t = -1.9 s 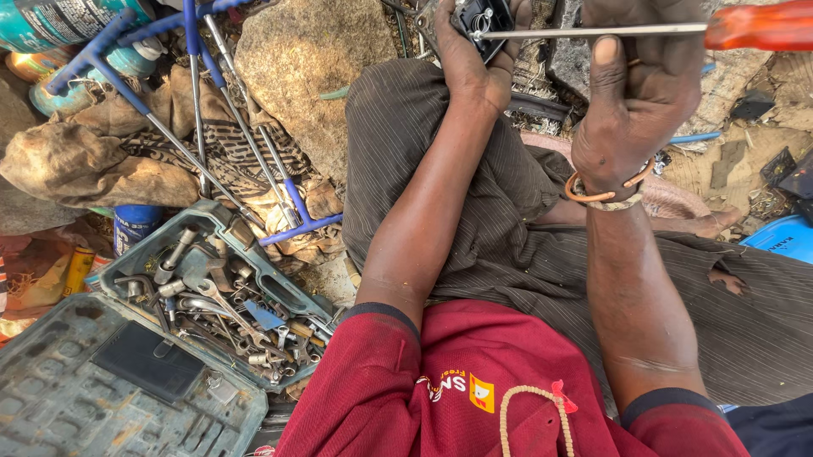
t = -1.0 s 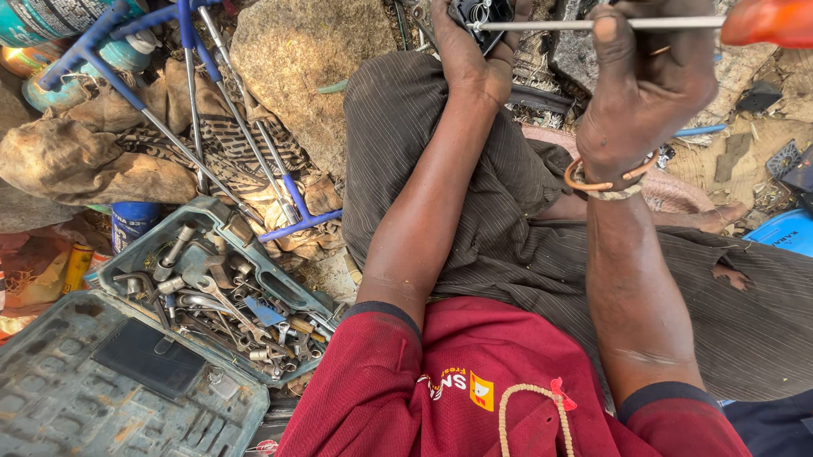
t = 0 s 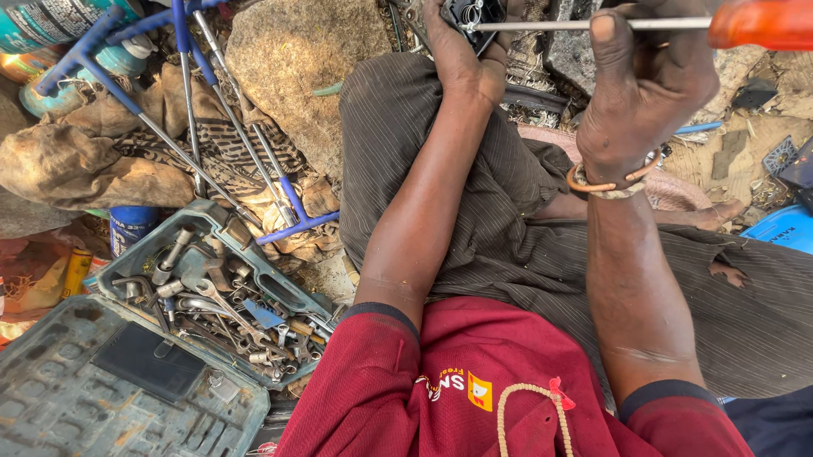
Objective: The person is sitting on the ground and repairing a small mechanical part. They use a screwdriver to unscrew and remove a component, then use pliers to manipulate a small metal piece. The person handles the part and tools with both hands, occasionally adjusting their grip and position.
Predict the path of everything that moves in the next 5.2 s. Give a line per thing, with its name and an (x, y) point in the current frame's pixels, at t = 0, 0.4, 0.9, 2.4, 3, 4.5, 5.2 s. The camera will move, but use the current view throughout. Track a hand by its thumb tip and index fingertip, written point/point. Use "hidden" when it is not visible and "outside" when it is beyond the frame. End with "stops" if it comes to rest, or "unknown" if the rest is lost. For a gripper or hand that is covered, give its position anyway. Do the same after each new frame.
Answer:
long screwdriver with orange-red handle: (673, 24) (680, 20) (695, 49) (738, 48) (683, 88) (662, 93) (683, 85)
black and grey metal carburetor-like part: (470, 18) (470, 17) (475, 15) (503, 11) (497, 16) (484, 12) (490, 13)
right hand: (606, 25)/outside (618, 27)/(642, 2) (669, 41)/(666, 33) (733, 33)/(740, 25) (655, 71)/(683, 65) (738, 174)/(715, 138) (757, 146)/(722, 111)

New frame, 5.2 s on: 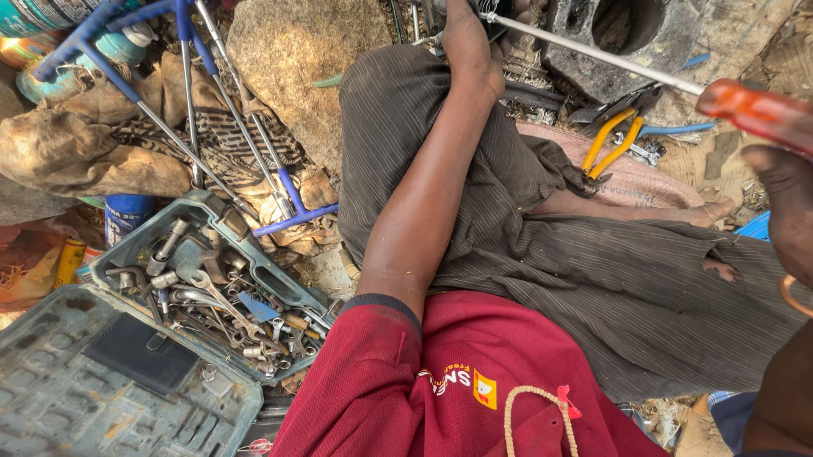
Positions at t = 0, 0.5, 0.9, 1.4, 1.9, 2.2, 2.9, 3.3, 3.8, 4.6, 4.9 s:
long screwdriver with orange-red handle: (673, 83) (679, 15) (665, 8) (678, 20) (688, 11) outside (578, 47) (558, 48) (565, 53) (566, 56) (559, 53)
black and grey metal carburetor-like part: (486, 11) (492, 15) (489, 12) (491, 15) (492, 14) (491, 11) (519, 6) (525, 6) (515, 6) stops
left hand: outside outside outside outside outside outside outside/(522, 16) outside/(516, 15) outside/(513, 15) outside/(509, 9) outside/(514, 6)
right hand: (745, 143)/(713, 109) (690, 59)/(731, 15) (622, 23)/outside (604, 20)/outside (616, 23)/outside (630, 18)/outside (558, 24)/(542, 57) (533, 28)/(537, 70) (544, 36)/(539, 50) (529, 42)/(535, 35) (524, 35)/(530, 31)

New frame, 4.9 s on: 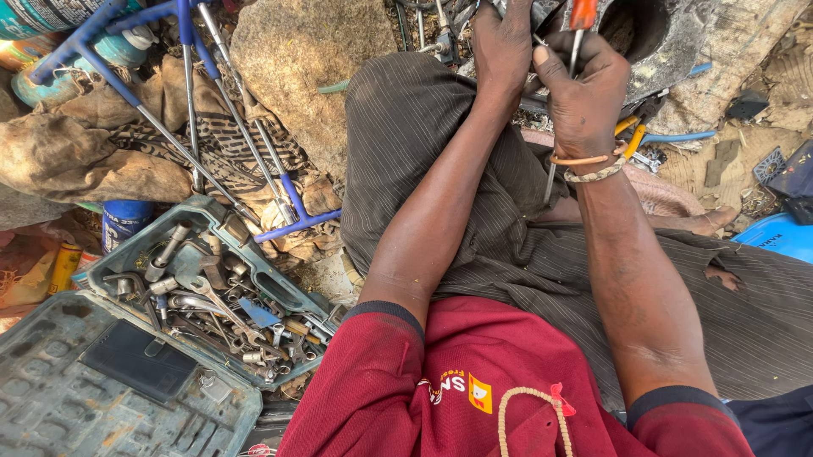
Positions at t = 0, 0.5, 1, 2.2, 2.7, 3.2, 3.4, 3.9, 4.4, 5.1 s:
long screwdriver with orange-red handle: (573, 63) (574, 63) (566, 64) (567, 71) (567, 76) (577, 84) (569, 87) (578, 85) (574, 87) (566, 87)
long thin silver screw: (539, 41) (540, 36) (536, 37) (538, 39) (538, 47) (551, 64) (543, 61) (552, 61) (545, 61) (547, 55)
left hand: outside/(525, 13) outside/(523, 18) outside/(522, 9) outside/(517, 11) outside/(520, 28) outside/(529, 29) outside/(517, 33) outside/(529, 20) outside/(514, 30) outside/(514, 27)
right hand: (538, 44)/(544, 40) (555, 45)/(547, 59) (550, 43)/(542, 51) (549, 46)/(542, 55) (549, 55)/(545, 62) (550, 71)/(558, 65) (554, 66)/(547, 70) (550, 69)/(563, 62) (552, 69)/(558, 68) (561, 62)/(549, 76)

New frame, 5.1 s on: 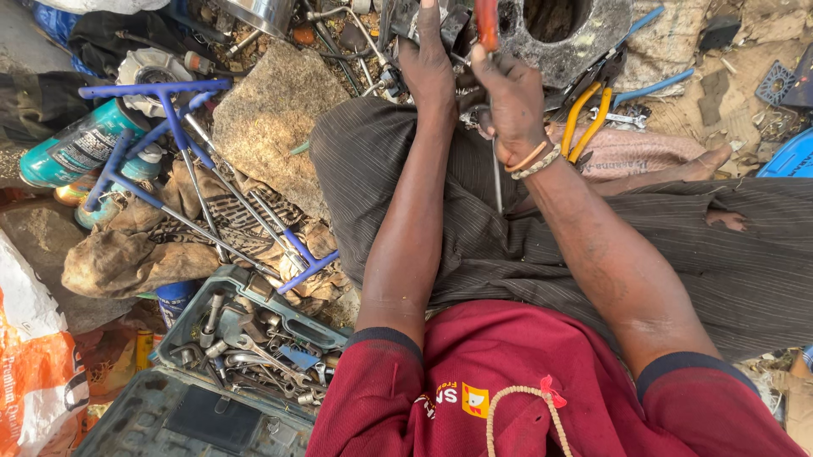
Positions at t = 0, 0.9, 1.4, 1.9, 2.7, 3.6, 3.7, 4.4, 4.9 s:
long screwdriver with orange-red handle: (490, 79) (490, 80) (497, 77) (499, 75) (504, 77) (497, 79) (502, 77) stops
black and grey metal carburetor-like part: (432, 20) (428, 25) (429, 25) (432, 29) (427, 35) (425, 38) (428, 38) stops
right hand: (474, 60)/(472, 75) (469, 55)/(465, 78) (468, 64)/(469, 77) (461, 64)/(466, 66) (460, 67)/(467, 62) (454, 75)/(463, 69) (459, 67)/(465, 86) (457, 70)/(465, 70) (466, 58)/(472, 77)

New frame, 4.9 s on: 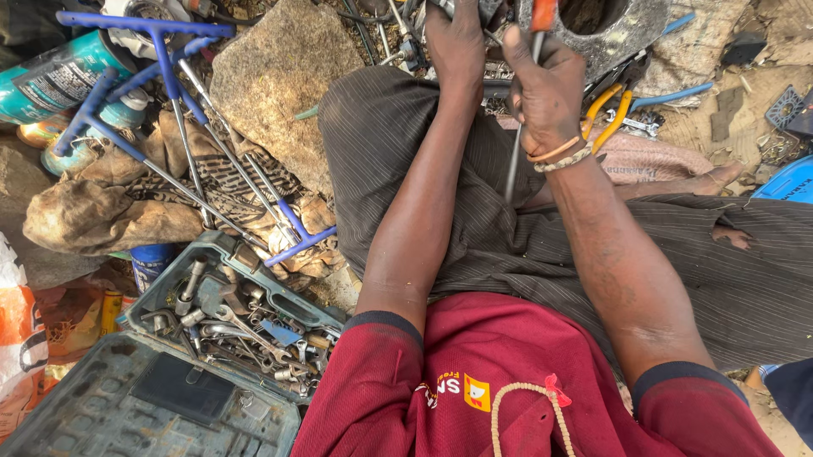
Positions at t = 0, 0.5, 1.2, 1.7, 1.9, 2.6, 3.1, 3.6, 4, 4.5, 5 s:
long screwdriver with orange-red handle: (533, 61) (526, 68) (523, 101) (530, 102) (530, 102) (530, 102) (530, 102) (530, 102) (522, 86) (696, 60) (660, 89)
black and grey metal carburetor-like part: (467, 9) (460, 8) (461, 11) (470, 12) (471, 11) (471, 7) (502, 36) (490, 45) (485, 29) (476, 20) (508, 33)
long thin silver screw: (494, 38) (489, 42) (493, 47) (499, 46) (496, 50) (780, 52) hidden hidden hidden hidden hidden
left hand: outside/(468, 9) outside/(466, 23) outside/(467, 6) outside/(466, 28) outside/(471, 16) outside (486, 11)/(494, 1) (464, 17)/(479, 11) (464, 11)/(478, 5) (452, 2)/outside (489, 14)/(507, 9)
right hand: (508, 39)/(508, 61) (501, 45)/(503, 52) (511, 55)/(526, 58) (507, 51)/(515, 43) (511, 50)/(509, 52) (788, 68)/(792, 60) outside (812, 232)/outside (540, 123)/(551, 108) (674, 106)/(680, 59) (608, 152)/(636, 117)

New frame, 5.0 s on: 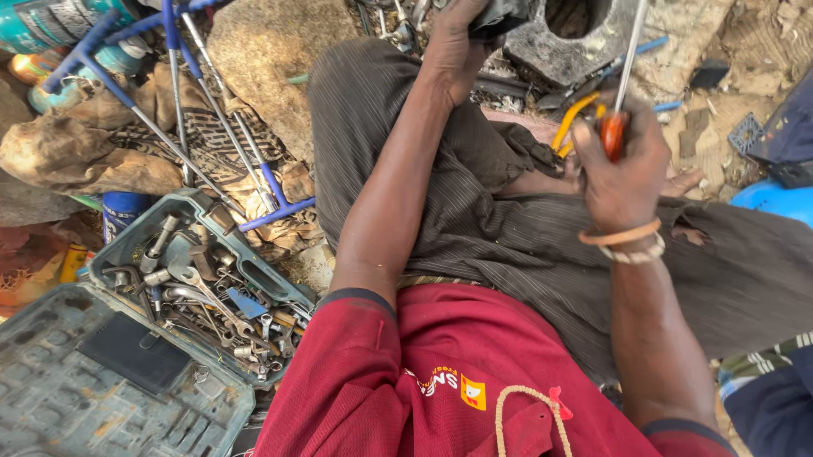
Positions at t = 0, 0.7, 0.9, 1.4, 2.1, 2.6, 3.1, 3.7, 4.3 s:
long screwdriver with orange-red handle: (625, 79) (573, 56) (546, 127) (513, 143) (512, 145) (540, 171) (546, 144) (549, 135) (540, 151)
black and grey metal carburetor-like part: (493, 14) (475, 7) (456, 11) (449, 25) (447, 27) (455, 26) (447, 26) (455, 2) (466, 13)
left hand: outside outside outside outside (425, 1)/(451, 7) (444, 7)/(470, 8) (434, 7)/(456, 5) outside outside
right hand: (573, 123)/(599, 91) (533, 108)/(561, 71) (547, 195)/(566, 158) (521, 200)/(533, 170) (519, 202)/(532, 170) (579, 212)/(564, 194) (559, 188)/(560, 161) (569, 189)/(583, 154) (573, 186)/(557, 169)

